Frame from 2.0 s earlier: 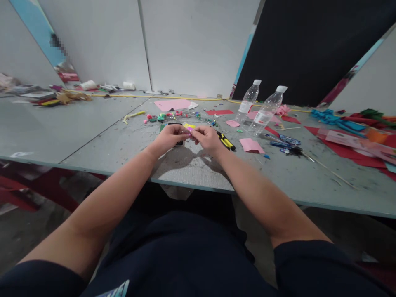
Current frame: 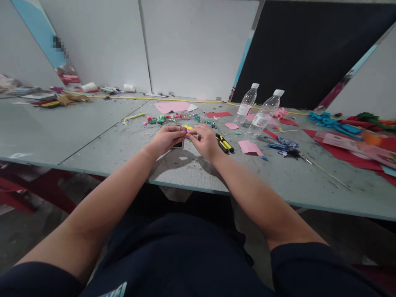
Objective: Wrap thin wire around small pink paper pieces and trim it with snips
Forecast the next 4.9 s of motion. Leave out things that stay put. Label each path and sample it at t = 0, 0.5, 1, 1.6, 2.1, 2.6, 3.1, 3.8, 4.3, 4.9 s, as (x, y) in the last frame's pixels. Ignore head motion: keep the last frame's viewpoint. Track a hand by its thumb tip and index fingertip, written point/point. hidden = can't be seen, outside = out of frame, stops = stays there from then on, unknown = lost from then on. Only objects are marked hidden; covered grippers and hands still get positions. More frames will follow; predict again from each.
left hand: (187, 133)/(185, 131) (191, 137)/(189, 135) (191, 137)/(187, 134) (191, 128)/(189, 134) (187, 134)/(185, 132) (191, 140)/(189, 135) (192, 143)/(191, 135) (189, 128)/(185, 136) (187, 135)/(184, 137) (186, 133)/(183, 133)
right hand: (185, 135)/(187, 136) (184, 136)/(190, 132) (186, 133)/(191, 133) (188, 133)/(191, 133) (191, 137)/(184, 137) (188, 139)/(189, 139) (188, 131)/(191, 134) (188, 136)/(187, 140) (184, 140)/(182, 145) (185, 140)/(185, 135)

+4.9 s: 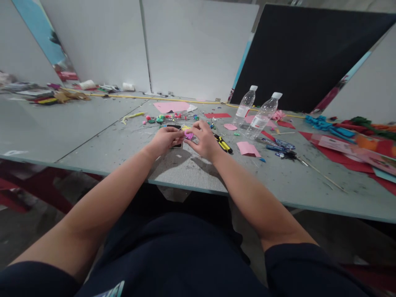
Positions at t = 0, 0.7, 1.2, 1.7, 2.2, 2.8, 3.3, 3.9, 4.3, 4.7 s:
left hand: (185, 133)/(182, 134) (190, 134)/(181, 134) (189, 134)/(179, 136) (190, 137)/(183, 137) (190, 139)/(186, 138) (190, 138)/(187, 136) (185, 130)/(187, 132) (191, 136)/(187, 139) (193, 139)/(188, 140) (193, 141)/(189, 141)

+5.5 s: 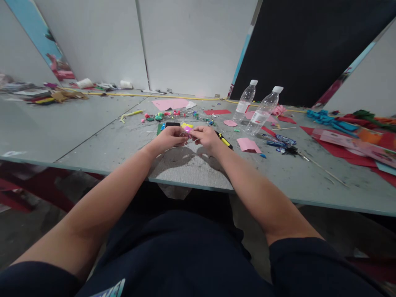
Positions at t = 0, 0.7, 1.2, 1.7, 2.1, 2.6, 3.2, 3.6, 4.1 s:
yellow and black snips: (225, 141) (225, 141) (216, 135) (210, 126) (208, 116) (191, 129) stops
thin silver wire: (189, 136) (188, 134) (169, 119) (171, 118) (177, 124) (173, 118) stops
left hand: (191, 141)/(187, 138) (191, 138)/(186, 138) (167, 117)/(163, 117) (170, 116)/(164, 119) (182, 125)/(171, 125) (176, 122)/(173, 118) (176, 118)/(169, 121) stops
right hand: (186, 132)/(191, 136) (188, 130)/(191, 137) (216, 147)/(219, 140) (208, 135)/(211, 129) (206, 130)/(208, 130) (191, 136)/(196, 137) (192, 137)/(195, 136) (195, 137)/(196, 135) (196, 136)/(197, 133)

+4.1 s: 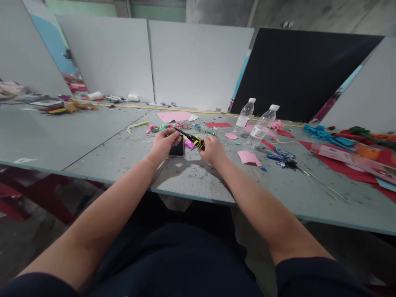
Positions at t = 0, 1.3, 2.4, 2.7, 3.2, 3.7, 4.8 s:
yellow and black snips: (195, 140) (213, 147) stops
thin silver wire: (176, 130) (171, 135) hidden hidden (180, 135) (186, 131) (188, 144)
left hand: (182, 132)/(176, 133) (169, 132)/(168, 132) (169, 133)/(166, 133) (168, 133)/(166, 133) (181, 133)/(175, 135) (181, 131)/(175, 128) (193, 149)/(183, 147)
right hand: (199, 148)/(199, 144) (178, 147)/(181, 150) (176, 149)/(181, 150) (176, 145)/(180, 149) (188, 136)/(189, 144) (191, 135)/(191, 135) (188, 142)/(189, 146)

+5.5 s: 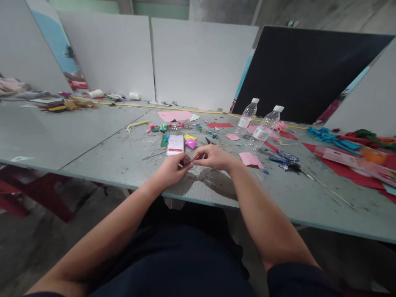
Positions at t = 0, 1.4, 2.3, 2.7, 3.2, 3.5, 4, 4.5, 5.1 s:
thin silver wire: (191, 162) (187, 162) (185, 160) (185, 160) (185, 159) (184, 160) (182, 159) (180, 158) (179, 162)
left hand: (192, 164)/(188, 165) (187, 165)/(185, 167) (186, 164)/(184, 165) (185, 164)/(185, 164) (184, 163)/(184, 163) (182, 162)/(184, 164) (181, 160)/(185, 162) (181, 160)/(179, 151) (184, 156)/(179, 157)
right hand: (193, 162)/(193, 163) (185, 160)/(188, 162) (182, 159)/(187, 162) (182, 159)/(188, 161) (184, 158)/(188, 162) (182, 159)/(188, 162) (180, 158)/(184, 160) (180, 158)/(185, 160) (177, 164)/(180, 165)

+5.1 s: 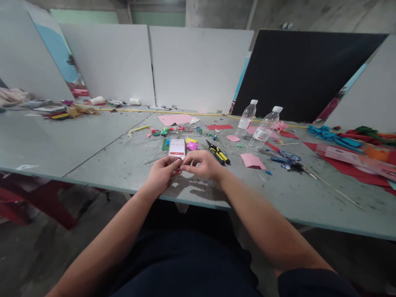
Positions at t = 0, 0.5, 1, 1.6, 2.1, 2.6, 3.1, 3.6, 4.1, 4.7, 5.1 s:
left hand: (187, 160)/(182, 161) (186, 161)/(181, 162) (188, 162)/(184, 164) (187, 162)/(182, 162) (189, 162)/(182, 164) (186, 161)/(180, 163) (187, 165)/(179, 165) (186, 165)/(177, 166) (189, 167)/(183, 168) stops
right hand: (180, 168)/(182, 169) (180, 165)/(186, 162) (180, 166)/(188, 160) (181, 166)/(185, 162) (182, 165)/(187, 161) (183, 167)/(183, 160) (180, 167)/(182, 155) (181, 168)/(180, 157) (182, 170)/(181, 157) stops

